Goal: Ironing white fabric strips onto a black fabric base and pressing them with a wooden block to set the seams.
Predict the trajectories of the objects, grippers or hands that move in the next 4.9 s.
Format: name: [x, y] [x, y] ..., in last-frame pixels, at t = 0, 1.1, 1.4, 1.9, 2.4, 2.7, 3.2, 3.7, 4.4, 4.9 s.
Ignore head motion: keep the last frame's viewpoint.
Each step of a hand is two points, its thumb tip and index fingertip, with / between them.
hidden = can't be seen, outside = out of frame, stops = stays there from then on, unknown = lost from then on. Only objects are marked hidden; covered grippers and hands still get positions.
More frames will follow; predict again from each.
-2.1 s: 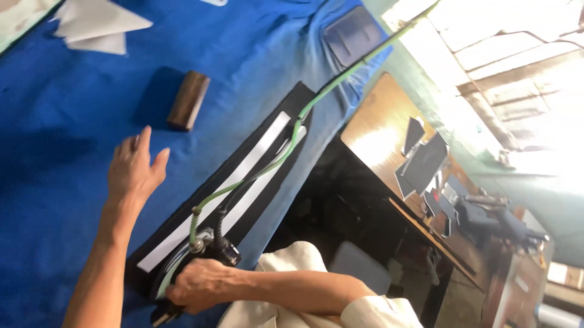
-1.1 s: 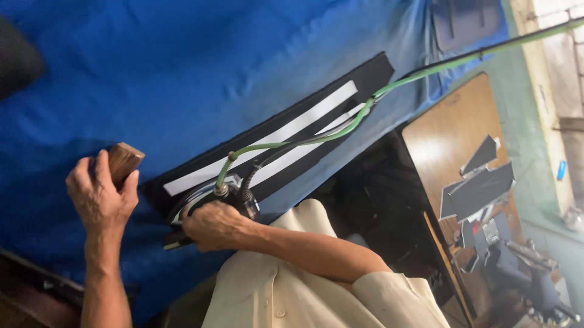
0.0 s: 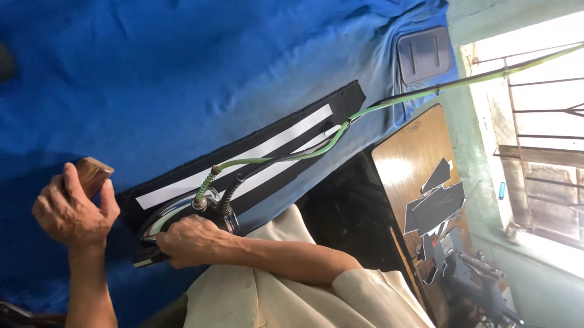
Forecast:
wooden pressing block: [87, 180] [79, 185] [111, 195] [132, 213] [129, 218] [129, 218] [129, 218] [129, 218] [129, 218] [126, 210]
left hand: [108, 180]/[68, 166] [98, 188]/[63, 168] [126, 201]/[96, 179] [111, 214]/[109, 199] [323, 243]/[336, 237] [333, 145]/[332, 135] [339, 134]/[332, 133] [340, 150]/[332, 151] [121, 313]/[112, 303] [129, 229]/[115, 208]
right hand: [172, 252]/[178, 248] [164, 261]/[174, 251] [167, 256]/[175, 249] [157, 278]/[139, 256] [325, 170]/[331, 158] [332, 164]/[335, 147] [333, 162]/[334, 147] [328, 162]/[335, 144] [224, 267]/[212, 246] [194, 257]/[153, 234]

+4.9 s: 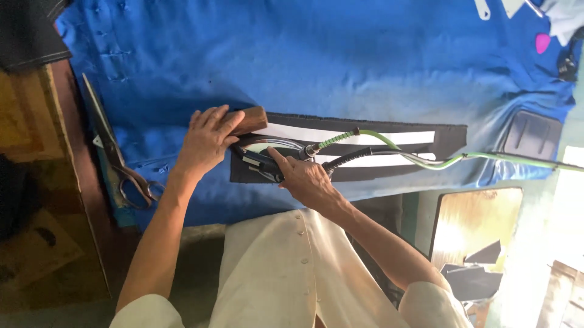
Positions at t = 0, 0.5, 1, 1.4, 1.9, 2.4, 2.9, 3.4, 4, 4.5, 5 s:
wooden pressing block: [241, 122] [238, 114] [240, 101] [240, 102] [266, 150] [281, 151] [291, 144] [285, 143] [217, 100] stops
steam iron with green hose: [276, 160] [279, 157] [273, 159] [275, 159] [332, 168] [350, 170] [344, 166] stops
left hand: [238, 138]/[242, 113] [250, 129]/[248, 95] [254, 110]/[246, 81] [254, 109]/[247, 81] [276, 161]/[285, 137] [296, 161]/[300, 140] [308, 156]/[305, 131] [300, 153]/[296, 128] [237, 108]/[216, 81] stops
right hand: [282, 187]/[271, 147] [256, 183]/[273, 165] [258, 175]/[266, 168] [264, 173]/[269, 168] [327, 190]/[330, 180] [344, 187]/[350, 178] [333, 183]/[342, 175] stops

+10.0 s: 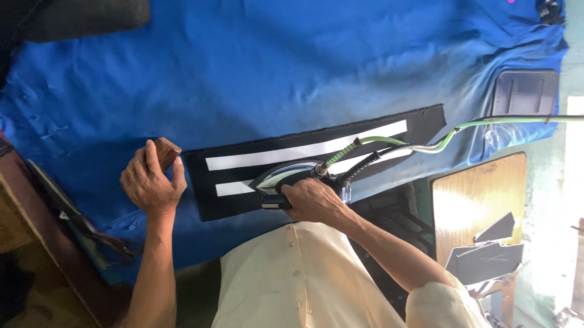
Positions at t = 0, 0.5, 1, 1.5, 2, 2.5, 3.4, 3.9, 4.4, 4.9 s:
wooden pressing block: [162, 155] [174, 150] [246, 182] [288, 179] [285, 177] [292, 176] [284, 177] stops
steam iron with green hose: [297, 184] [299, 186] [317, 180] [368, 169] [365, 169] [365, 170] [369, 168] stops
left hand: [181, 159]/[150, 141] [190, 153]/[162, 135] [265, 189]/[260, 166] [308, 187]/[308, 167] [307, 186]/[299, 165] [309, 185]/[299, 163] [304, 186]/[296, 165] stops
right hand: [283, 210]/[294, 206] [286, 211]/[294, 204] [307, 207]/[311, 199] [358, 192]/[363, 184] [356, 195]/[360, 189] [356, 190]/[362, 186] [361, 194]/[366, 186] stops

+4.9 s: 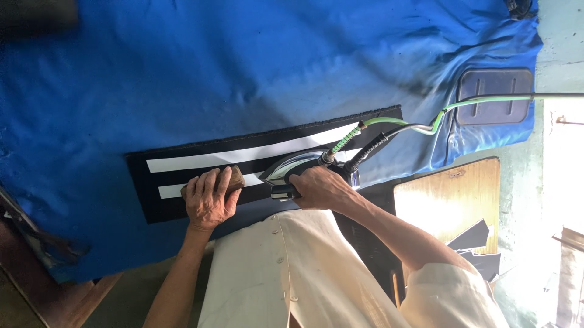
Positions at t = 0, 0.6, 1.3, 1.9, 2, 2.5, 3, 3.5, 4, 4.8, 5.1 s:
wooden pressing block: [216, 182] [216, 181] [215, 181] [214, 180] [213, 180] [213, 181] [234, 178] [247, 178] [231, 178] [222, 171] [228, 169]
left hand: [240, 191]/[230, 168] [240, 191]/[229, 168] [240, 191]/[229, 168] [239, 191]/[228, 167] [239, 191]/[228, 167] [241, 191]/[229, 167] [249, 183]/[234, 163] [258, 185]/[246, 165] [251, 185]/[241, 164] [244, 182]/[237, 160] [248, 182]/[243, 159]

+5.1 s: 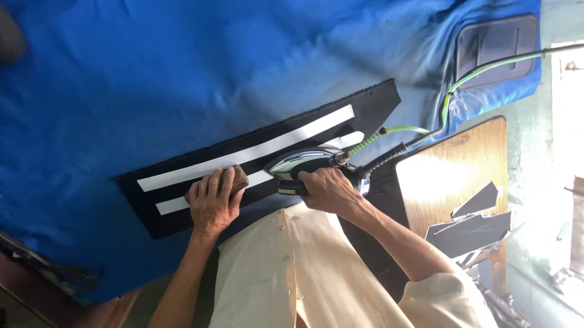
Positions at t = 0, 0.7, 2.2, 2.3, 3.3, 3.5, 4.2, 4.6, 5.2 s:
wooden pressing block: [220, 183] [271, 174] [327, 159] [321, 162] [299, 169] stops
steam iron with green hose: [314, 172] [342, 171] [373, 189] [371, 189] [358, 180] [361, 180] [364, 180] [371, 182] [370, 171]
left hand: [243, 191]/[234, 169] [282, 185]/[281, 163] [330, 168]/[330, 147] [323, 171]/[323, 151] [361, 131]/[352, 134] [356, 131]/[349, 136] [361, 129]/[352, 128] [362, 130]/[354, 127] [358, 119]/[352, 121]
right hand: [304, 195]/[311, 193] [329, 188]/[333, 184] [355, 193]/[364, 200] [353, 192]/[361, 199] [342, 189]/[349, 190] [346, 191]/[350, 190] [350, 193]/[351, 190] [358, 188]/[361, 192] [356, 174]/[357, 179]

